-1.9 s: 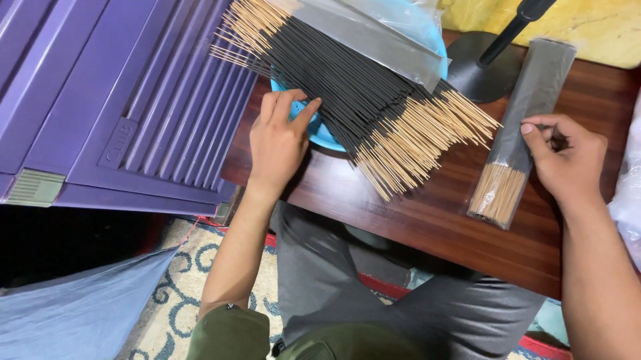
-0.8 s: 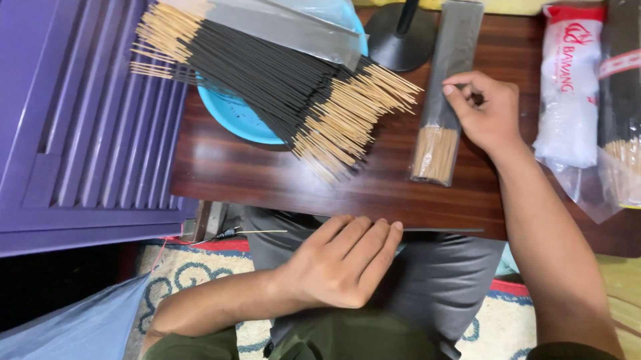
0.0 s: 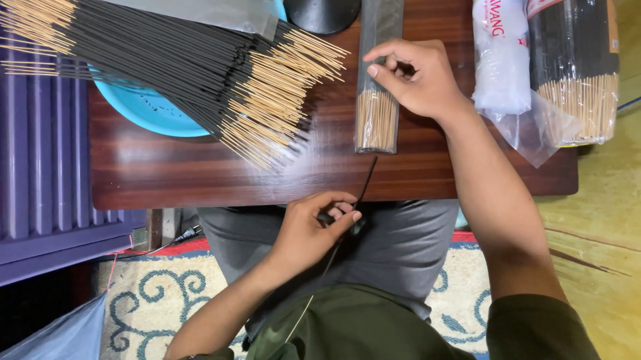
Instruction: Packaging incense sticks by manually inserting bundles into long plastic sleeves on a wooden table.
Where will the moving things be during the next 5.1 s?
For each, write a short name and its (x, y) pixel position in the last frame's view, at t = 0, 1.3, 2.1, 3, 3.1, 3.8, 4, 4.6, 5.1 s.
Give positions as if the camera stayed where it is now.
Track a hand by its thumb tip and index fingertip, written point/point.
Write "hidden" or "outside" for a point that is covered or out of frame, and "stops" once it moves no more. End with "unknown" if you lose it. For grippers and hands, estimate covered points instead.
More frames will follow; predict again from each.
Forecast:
black incense stick with bamboo end: (334, 252) (359, 201) (360, 180) (368, 163) (369, 164) (374, 129) (375, 118) (377, 114) hidden
left hand: (358, 215)/(356, 201) (368, 155)/(355, 159) (362, 188)/(358, 175) (375, 176)/(359, 163) (375, 199)/(361, 182) (376, 179)/(368, 177) (379, 168)/(366, 163) (375, 211)/(379, 180) (377, 167)/(372, 158)
right hand: (370, 66)/(366, 62) (373, 62)/(371, 63) (373, 61)/(371, 64) (382, 50)/(379, 51) (382, 50)/(379, 51) (388, 43)/(385, 44) (387, 44)/(382, 44) stops

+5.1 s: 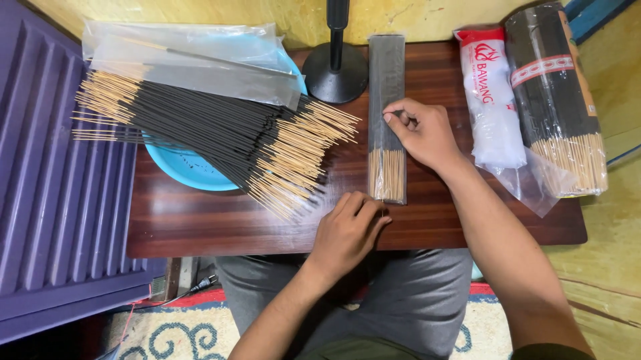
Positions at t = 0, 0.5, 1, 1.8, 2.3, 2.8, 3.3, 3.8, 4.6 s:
clear plastic sleeve filled with incense sticks: (387, 119) (387, 120) (386, 120) (387, 118) (386, 118) (383, 120) (382, 135) (392, 142) (397, 142)
left hand: (387, 217)/(382, 209) (380, 198)/(381, 193) (382, 203)/(387, 185) (379, 203)/(396, 189) (380, 199)/(385, 196) (374, 199)/(381, 202) (375, 222)/(382, 224) (399, 237)/(400, 236) (405, 212)/(392, 180)
right hand: (392, 117)/(385, 111) (392, 118)/(386, 111) (391, 119)/(386, 111) (397, 109)/(396, 95) (397, 110)/(395, 96) (403, 108)/(394, 97) (395, 103)/(426, 60) (399, 103)/(424, 78) (393, 109)/(403, 77)

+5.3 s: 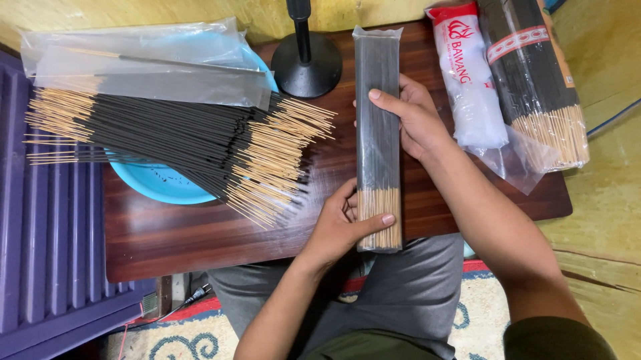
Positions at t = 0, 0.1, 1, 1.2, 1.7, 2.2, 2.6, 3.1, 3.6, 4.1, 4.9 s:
clear plastic sleeve filled with incense sticks: (379, 139) (379, 135) (378, 127) (379, 124) (381, 126) (385, 123) (385, 119) (379, 112) (373, 118) stops
left hand: (394, 222)/(382, 182) (398, 224)/(385, 179) (349, 221)/(358, 184) (349, 218)/(359, 194) (340, 219)/(363, 207) (345, 205)/(361, 192) (356, 200)/(365, 201) (346, 195)/(327, 159) (335, 234)/(328, 205) (291, 234)/(300, 235) (263, 227)/(269, 237)
right hand: (364, 92)/(368, 82) (370, 88)/(375, 77) (394, 73)/(443, 45) (397, 72)/(438, 42) (399, 72)/(434, 38) (399, 69)/(441, 44) (396, 69)/(418, 32) (380, 81)/(386, 53) (365, 100)/(391, 44) (374, 97)/(375, 69) (368, 99)/(365, 80)

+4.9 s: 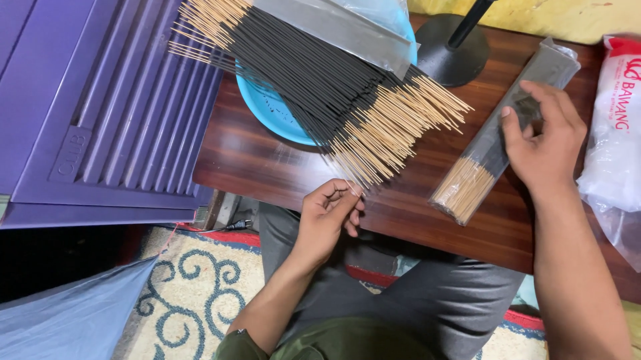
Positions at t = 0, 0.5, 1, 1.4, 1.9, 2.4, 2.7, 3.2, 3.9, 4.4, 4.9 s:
black incense stick with bamboo end: (311, 135) (342, 164) (403, 213) (415, 228) (456, 211) (446, 194) (450, 197) (461, 205) (453, 209) (450, 211) (440, 213)
left hand: (359, 190)/(360, 201) (398, 222)/(397, 229) (466, 282)/(462, 289) (489, 305)/(488, 305) (496, 298)/(492, 303) (429, 291)/(413, 292) (406, 291)/(397, 292) (393, 289)/(386, 290) (391, 302)/(388, 305) (416, 290)/(407, 290) (435, 228)/(433, 222)
right hand: (512, 106)/(522, 86) (508, 111)/(515, 90) (507, 113)/(510, 96) (480, 131)/(481, 127) (491, 203)/(465, 172) (514, 137)/(534, 80) (509, 140)/(514, 91) (512, 128)/(507, 114) (515, 124)/(510, 104) (524, 111)/(522, 111) (514, 113)/(513, 109)

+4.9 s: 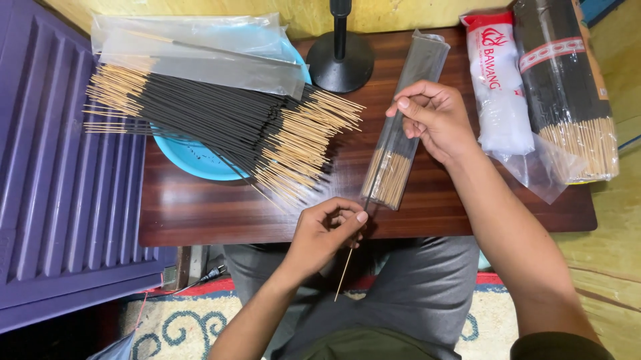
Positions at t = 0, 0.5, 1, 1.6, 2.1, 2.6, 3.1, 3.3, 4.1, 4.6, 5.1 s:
clear plastic sleeve filled with incense sticks: (406, 122) (406, 122) (405, 119) (406, 108) stops
black incense stick with bamboo end: (368, 203) (344, 213) (327, 237) (309, 258) (313, 252) (325, 254) (332, 232) (340, 217) (366, 178) (369, 169) hidden
left hand: (365, 218)/(365, 213) (343, 226)/(340, 224) (324, 251)/(324, 251) (312, 265)/(312, 265) (318, 250)/(318, 255) (349, 218)/(347, 217) (362, 186)/(359, 186) (367, 184)/(363, 183) (351, 260)/(352, 223) (347, 261)/(354, 220) (370, 201)/(370, 186)
right hand: (399, 99)/(398, 96) (394, 110)/(393, 99) (375, 181)/(371, 180) (370, 148)/(366, 150) (368, 148)/(365, 150) (369, 151)/(364, 153) (368, 159)/(363, 159) (370, 161)/(366, 160) (373, 156)/(369, 160) stops

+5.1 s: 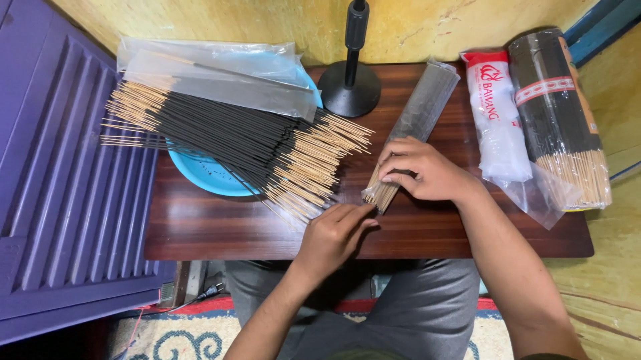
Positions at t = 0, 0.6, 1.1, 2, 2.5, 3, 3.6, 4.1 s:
black incense stick with bamboo end: hidden hidden hidden (246, 183) (246, 183) (246, 183) (244, 188) (311, 219)
left hand: (376, 222)/(377, 207) (365, 208)/(369, 195) (372, 204)/(363, 202) (364, 204)/(365, 200) (367, 227)/(361, 212) (284, 224)/(298, 233) (286, 215)/(289, 228) (361, 256)/(360, 262)

